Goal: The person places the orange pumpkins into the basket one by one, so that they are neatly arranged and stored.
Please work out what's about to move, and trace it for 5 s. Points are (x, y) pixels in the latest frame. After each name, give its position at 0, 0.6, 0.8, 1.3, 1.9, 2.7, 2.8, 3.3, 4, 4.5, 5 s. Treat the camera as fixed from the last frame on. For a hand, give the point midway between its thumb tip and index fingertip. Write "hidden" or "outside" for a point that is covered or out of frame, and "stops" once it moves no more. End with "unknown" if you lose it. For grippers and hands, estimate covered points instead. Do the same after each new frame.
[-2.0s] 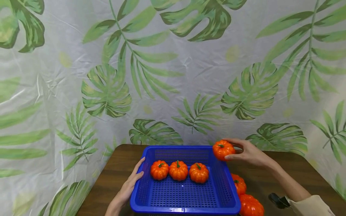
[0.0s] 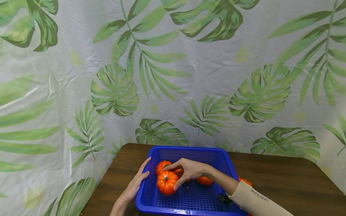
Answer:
small orange pumpkin: (168, 183) (163, 194) (163, 196) stops
right hand: (171, 177) (166, 188) (166, 190) (165, 190) (165, 184) (206, 163) (216, 163) (248, 172) (250, 184) (247, 184) (253, 177)

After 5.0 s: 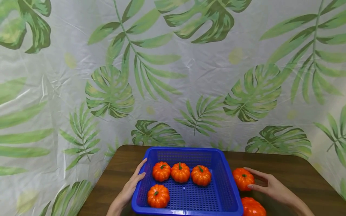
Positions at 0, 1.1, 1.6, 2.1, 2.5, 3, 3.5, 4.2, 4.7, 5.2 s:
small orange pumpkin: (243, 179) (231, 154) (212, 158) (196, 168) (190, 179) (186, 189) (183, 196) stops
right hand: (248, 175) (237, 150) (217, 153) (200, 163) (194, 172) (190, 181) (186, 188) stops

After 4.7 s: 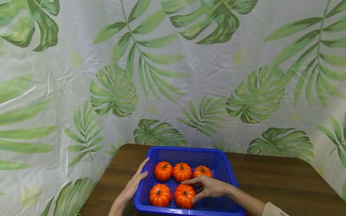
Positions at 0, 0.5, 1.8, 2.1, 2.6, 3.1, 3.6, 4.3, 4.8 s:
small orange pumpkin: (254, 209) (254, 209) (254, 209) (254, 209) (254, 209) (254, 209) (257, 210) (258, 208) (261, 207)
right hand: (188, 190) (189, 188) (232, 174) (244, 180) (256, 195) (257, 203) (257, 203) (258, 202) (263, 199)

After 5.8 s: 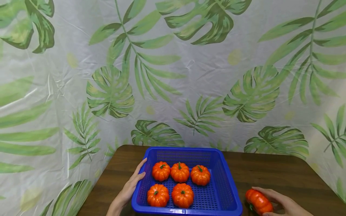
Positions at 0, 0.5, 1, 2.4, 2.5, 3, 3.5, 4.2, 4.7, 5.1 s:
small orange pumpkin: (259, 202) (261, 202) (266, 202) (255, 182) (252, 180) (242, 174) (228, 173) (208, 185) (206, 194) (205, 196)
right hand: (260, 197) (260, 196) (263, 197) (258, 177) (256, 175) (247, 169) (231, 169) (212, 180) (207, 188) (207, 192)

